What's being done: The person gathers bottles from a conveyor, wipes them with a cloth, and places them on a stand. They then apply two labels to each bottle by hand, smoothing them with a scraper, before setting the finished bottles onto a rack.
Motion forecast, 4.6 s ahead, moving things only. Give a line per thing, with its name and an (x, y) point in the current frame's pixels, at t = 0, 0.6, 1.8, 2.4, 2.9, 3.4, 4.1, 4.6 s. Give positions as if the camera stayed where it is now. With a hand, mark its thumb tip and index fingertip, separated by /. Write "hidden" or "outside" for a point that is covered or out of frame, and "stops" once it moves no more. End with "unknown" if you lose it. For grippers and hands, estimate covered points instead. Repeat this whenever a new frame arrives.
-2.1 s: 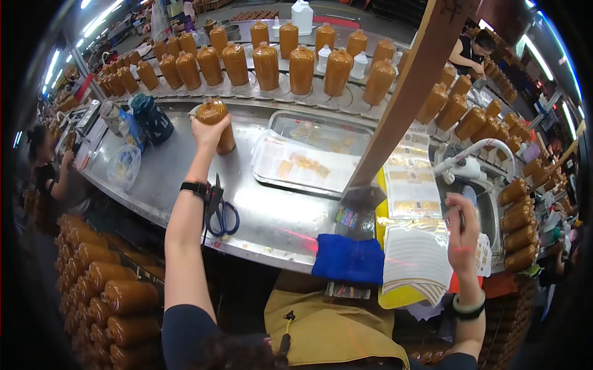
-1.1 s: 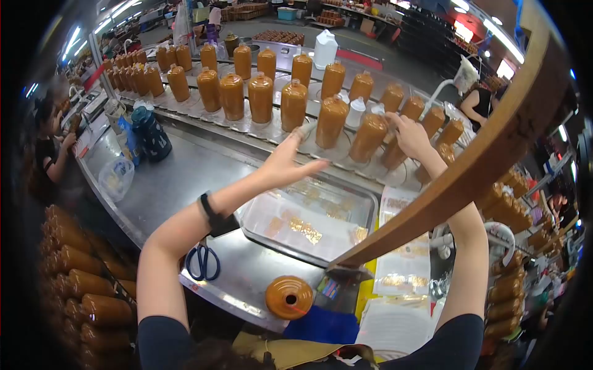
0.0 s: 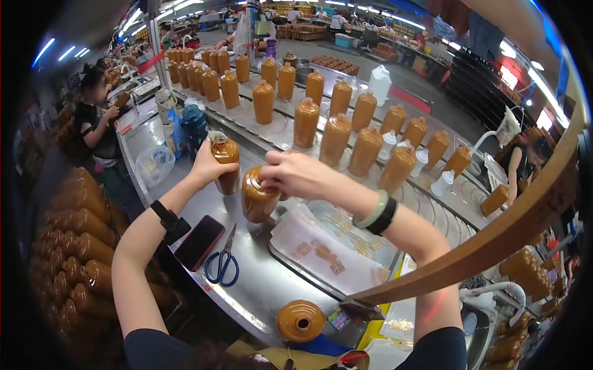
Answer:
brown ceramic bottle: (263, 103) (263, 103) (251, 135) (247, 158) (227, 117) (164, 217) (248, 260) (251, 262)
pair of brown ceramic bottles: (321, 131) (346, 148) (321, 152) (289, 165) (283, 162) (290, 161) stops
left hand: (236, 165)/(224, 140) (283, 112)/(266, 87) (263, 130)/(256, 99) (253, 159)/(249, 132) (228, 119)/(213, 82) (134, 217)/(115, 168) (263, 279)/(226, 252) (319, 333)/(304, 296)
right hand: (267, 186)/(270, 181) (341, 147)/(334, 137) (337, 119)/(335, 125) (283, 148)/(285, 149) (287, 155)/(284, 146) (381, 224)/(375, 214) outside/(398, 369) outside

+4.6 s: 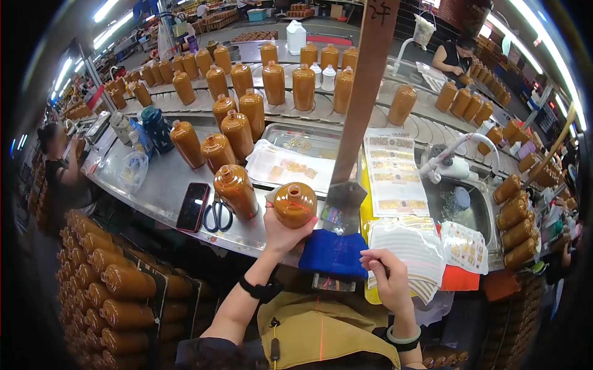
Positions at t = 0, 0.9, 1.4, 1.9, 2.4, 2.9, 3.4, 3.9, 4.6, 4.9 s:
brown ceramic bottle: (295, 205) (349, 229) stops
thin gold strip label: hidden hidden hidden (397, 269) (382, 255) (369, 260) (341, 267) (345, 267) (345, 266) (340, 266)
left hand: (314, 218)/(288, 194) (346, 209)/(344, 202) (332, 228)/(330, 215) (335, 245)/(325, 219) (342, 267)/(324, 228) (339, 267)/(329, 228) (335, 271)/(327, 234) (339, 263)/(329, 232) (341, 261)/(329, 231) (328, 267)/(325, 243)
right hand: (373, 260)/(364, 254) (357, 235)/(367, 214) (388, 271)/(399, 269) (405, 268)/(408, 267) (391, 255)/(386, 256) (376, 263)/(375, 264) (352, 271)/(352, 270) (354, 268)/(356, 269) stops

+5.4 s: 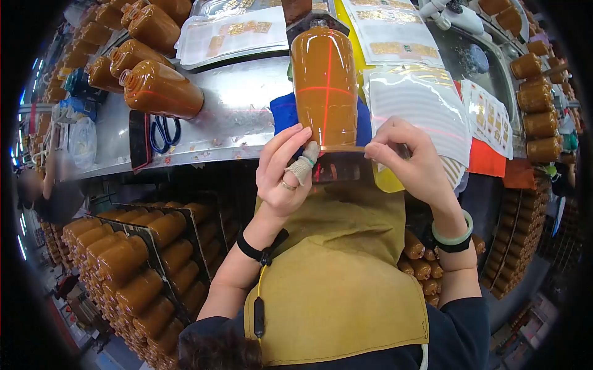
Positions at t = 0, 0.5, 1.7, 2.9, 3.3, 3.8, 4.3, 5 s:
left hand: (313, 147)/(306, 155) (317, 143)/(313, 144) (315, 150)/(316, 148) (311, 146)/(307, 141) (315, 149)/(313, 136) (320, 145)/(324, 141) (317, 142)/(319, 134) (309, 146)/(308, 135)
right hand: (370, 151)/(371, 151) (367, 148)/(368, 147) (364, 152)/(368, 152) (367, 148)/(369, 149) (363, 149)/(364, 147) stops

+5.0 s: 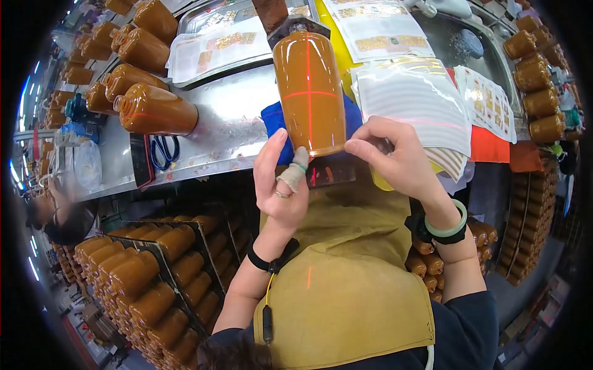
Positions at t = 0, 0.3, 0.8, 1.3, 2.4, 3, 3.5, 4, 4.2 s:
clear gold label with green emblem: (369, 12) (369, 12) (369, 12) (369, 12) (369, 12) (376, 20) (416, 25) (382, 96) (323, 123)
dark flat scraper: (383, 145) (382, 146) (376, 145) (371, 142) hidden hidden hidden hidden (387, 86)
left hand: (300, 152)/(296, 141) (307, 149)/(305, 142) (318, 149)/(316, 154) (304, 151)/(293, 135) (332, 151)/(319, 112) (324, 145)/(314, 103) (316, 149)/(294, 101) (313, 149)/(275, 102) (323, 160)/(272, 92)
right hand: (352, 146)/(353, 144) (350, 146)/(356, 146) (346, 148)/(352, 145) (338, 143)/(345, 142) (400, 22)/(389, 13) (403, 15)/(414, 23) (427, 23)/(433, 25) (393, 76)/(396, 86) (328, 95)/(328, 101)

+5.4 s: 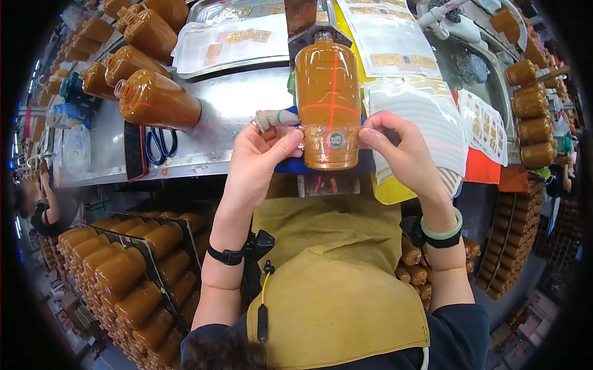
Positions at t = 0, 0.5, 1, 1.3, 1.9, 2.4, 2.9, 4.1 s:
dark flat scraper: (390, 136) (390, 135) (390, 136) (391, 137) (394, 122) (392, 133) hidden (382, 133)
left hand: (299, 134)/(295, 118) (299, 132)/(295, 119) (298, 134)/(295, 119) (299, 135)/(295, 119) (301, 137)/(295, 118) (295, 137)/(285, 115) (332, 182)/(312, 134) (326, 162)/(306, 128)
right hand: (363, 135)/(361, 136) (362, 134)/(359, 135) (361, 133)/(361, 136) (361, 133)/(361, 137) (404, 115)/(399, 92) (394, 121)/(381, 108) (329, 165)/(367, 86) (350, 132)/(355, 99)

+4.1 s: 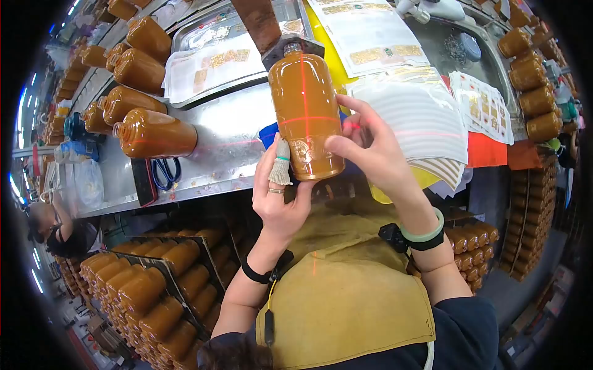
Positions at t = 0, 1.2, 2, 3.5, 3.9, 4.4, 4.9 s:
thin gold strip label: (321, 175) (326, 173) (319, 174) (320, 175) (312, 175) (315, 175) (308, 176)
clear gold label with green emblem: (311, 150) (322, 148) (318, 147) (321, 147) (307, 148) (300, 149) (298, 151)
dark flat scraper: (364, 135) (366, 124) (368, 127) (362, 144) (337, 153) (302, 158) (299, 162)
left hand: (314, 171)/(287, 143) (306, 140)/(291, 109) (317, 170)/(280, 115) (307, 143)/(271, 102) (314, 174)/(284, 123) (304, 170)/(266, 123) (308, 165)/(267, 127)
right hand: (330, 140)/(334, 104) (343, 120)/(345, 98) (373, 112)/(362, 101) (367, 130)/(365, 114) (339, 140)/(342, 122) (322, 161)/(310, 151) (325, 166)/(310, 160)

